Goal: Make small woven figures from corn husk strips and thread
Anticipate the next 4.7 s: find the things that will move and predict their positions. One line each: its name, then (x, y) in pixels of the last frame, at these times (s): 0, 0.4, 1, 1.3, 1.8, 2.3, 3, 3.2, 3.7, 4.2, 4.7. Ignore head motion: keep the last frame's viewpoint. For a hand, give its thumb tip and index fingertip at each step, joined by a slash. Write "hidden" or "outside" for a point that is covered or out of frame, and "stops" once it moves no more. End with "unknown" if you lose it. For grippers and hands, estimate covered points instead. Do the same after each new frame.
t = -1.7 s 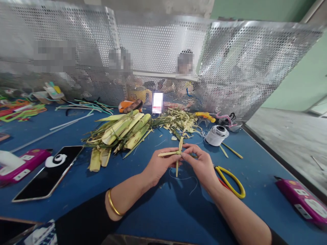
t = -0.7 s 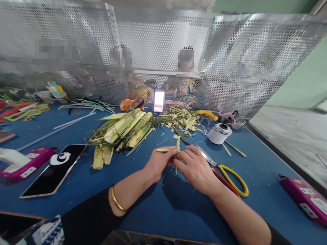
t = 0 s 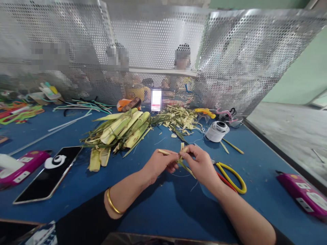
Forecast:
left hand: (181, 157)/(182, 160) (184, 156)/(184, 153) (186, 158)/(180, 152) (185, 156)/(179, 154) (182, 157)/(177, 154) (181, 158)/(176, 157) (182, 153)/(179, 156) (182, 153)/(181, 159) (181, 157)/(179, 159) (181, 157)/(181, 160) (180, 160)/(181, 160)
right hand: (182, 152)/(183, 159) (183, 149)/(184, 155) (183, 149)/(185, 156) (183, 149)/(184, 156) (182, 150)/(182, 150) (181, 157)/(176, 158) (185, 154)/(181, 157) (184, 153)/(181, 157) (183, 154)/(178, 157) (183, 157)/(183, 161) (184, 158)/(183, 162)

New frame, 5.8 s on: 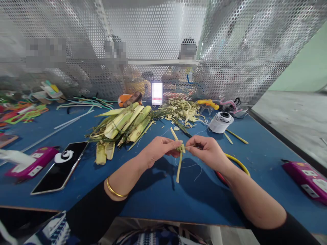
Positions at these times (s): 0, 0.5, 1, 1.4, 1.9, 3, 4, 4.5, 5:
woven corn husk figure tied with thread: (181, 148) (179, 153) (174, 146) (171, 141) (175, 146) (178, 150) (186, 152) (180, 143) (187, 150)
left hand: (185, 144)/(183, 152) (183, 152)/(183, 156) (176, 145)/(177, 148) (173, 139)/(174, 142) (178, 144)/(179, 146) (182, 149)/(180, 152) (188, 155)/(188, 160) (180, 146)/(181, 150) (185, 152)/(188, 155)
right hand: (186, 148)/(187, 151) (186, 151)/(185, 156) (197, 136)/(195, 139) (184, 166)/(183, 168) (184, 148)/(190, 151) (191, 145)/(194, 150) (186, 146)/(189, 150) (186, 150)/(189, 158) (189, 145)/(193, 149)

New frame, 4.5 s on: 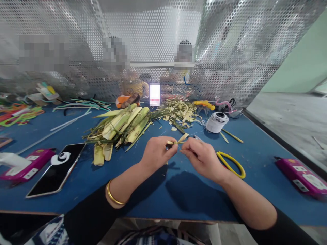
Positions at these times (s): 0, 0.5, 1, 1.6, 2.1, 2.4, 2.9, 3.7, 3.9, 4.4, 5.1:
woven corn husk figure tied with thread: (177, 143) (184, 149) (178, 143) (178, 140) (180, 154) (182, 147) (177, 145) (176, 141) (177, 144) (181, 147) (173, 142)
left hand: (177, 145)/(178, 150) (182, 151)/(185, 154) (178, 145)/(178, 149) (177, 143)/(179, 147) (180, 156)/(181, 159) (182, 150)/(184, 152) (177, 147)/(178, 150) (175, 144)/(177, 148) (177, 147)/(178, 151) (182, 150)/(184, 153) (174, 145)/(176, 149)
right hand: (183, 149)/(186, 157) (186, 144)/(190, 148) (182, 150)/(182, 157) (181, 146)/(187, 151) (186, 150)/(187, 158) (185, 145)/(188, 149) (182, 152)/(181, 159) (180, 149)/(183, 156) (184, 149)/(182, 155) (184, 147)/(187, 152) (183, 148)/(181, 154)

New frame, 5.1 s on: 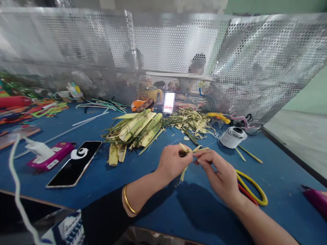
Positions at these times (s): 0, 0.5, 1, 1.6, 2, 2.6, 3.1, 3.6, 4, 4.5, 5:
woven corn husk figure tied with thread: (190, 152) (198, 165) (193, 152) (198, 166) (198, 159) (192, 152) (193, 156) (191, 154) (190, 157) (183, 151) (178, 146)
scissors with red and yellow handles: (240, 178) (240, 178) (240, 178) (240, 178) (240, 178) (240, 178) (240, 178) (240, 178) (240, 178) (231, 173) (234, 167)
left hand: (190, 155)/(192, 160) (198, 167)/(198, 172) (197, 152)/(196, 153) (201, 171)/(198, 170) (205, 160)/(201, 157) (194, 151)/(195, 152) (190, 153)/(194, 153) (192, 152)/(192, 152) (194, 156)/(192, 159) (186, 149)/(184, 153) (182, 144)/(177, 147)
right hand: (202, 160)/(199, 166) (207, 158)/(206, 165) (199, 156)/(202, 163) (205, 160)/(207, 167) (202, 160)/(202, 162) (202, 154)/(202, 159) (194, 165)/(189, 163) (201, 155)/(202, 163) (205, 150)/(204, 158) (237, 181)/(235, 176) (234, 180)/(226, 161)

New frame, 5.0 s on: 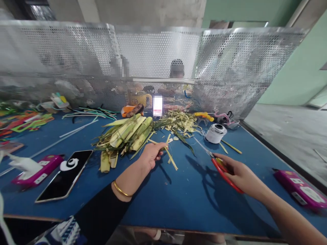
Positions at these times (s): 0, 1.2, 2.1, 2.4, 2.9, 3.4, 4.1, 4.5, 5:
woven corn husk figure tied with thread: (167, 147) (166, 146) (168, 146) (171, 148) (172, 152) (173, 150) (164, 136) stops
scissors with red and yellow handles: (215, 160) (185, 156) (196, 146) (195, 148) (193, 156) (195, 151) (190, 160) (191, 154) (192, 153)
left hand: (170, 145)/(166, 148) (168, 144)/(167, 146) (170, 141)/(169, 143) (174, 145)/(172, 145) (176, 147)/(175, 150) (176, 143)/(175, 147) (163, 136)/(160, 135) (163, 135)/(161, 136) (165, 135)/(163, 136)
right hand: (216, 171)/(210, 156) (182, 163)/(182, 164) (191, 149)/(187, 151) (196, 154)/(187, 150) (190, 165)/(186, 163) (190, 158)/(187, 153) (188, 172)/(183, 160) (189, 163)/(187, 150) (192, 160)/(188, 148)

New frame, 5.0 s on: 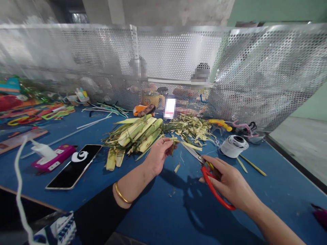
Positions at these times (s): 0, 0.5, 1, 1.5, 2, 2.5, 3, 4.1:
woven corn husk figure tied with thread: (175, 142) (175, 141) (175, 141) (175, 141) (175, 143) (176, 145) (177, 143) (196, 170)
scissors with red and yellow handles: (205, 166) (205, 166) (205, 166) (204, 169) (202, 171) (202, 173) (207, 164) (203, 183)
left hand: (176, 141)/(172, 141) (176, 141)/(173, 141) (175, 140)/(172, 140) (177, 142)/(174, 139) (177, 146)/(175, 142) (178, 147)/(176, 144) (177, 144)/(172, 141) (200, 171)/(195, 169)
right hand: (203, 174)/(199, 158) (205, 173)/(198, 158) (205, 172)/(200, 159) (201, 177)/(193, 170) (199, 175)/(198, 181) (200, 173)/(197, 182) (205, 168)/(197, 165) (195, 173)/(195, 172)

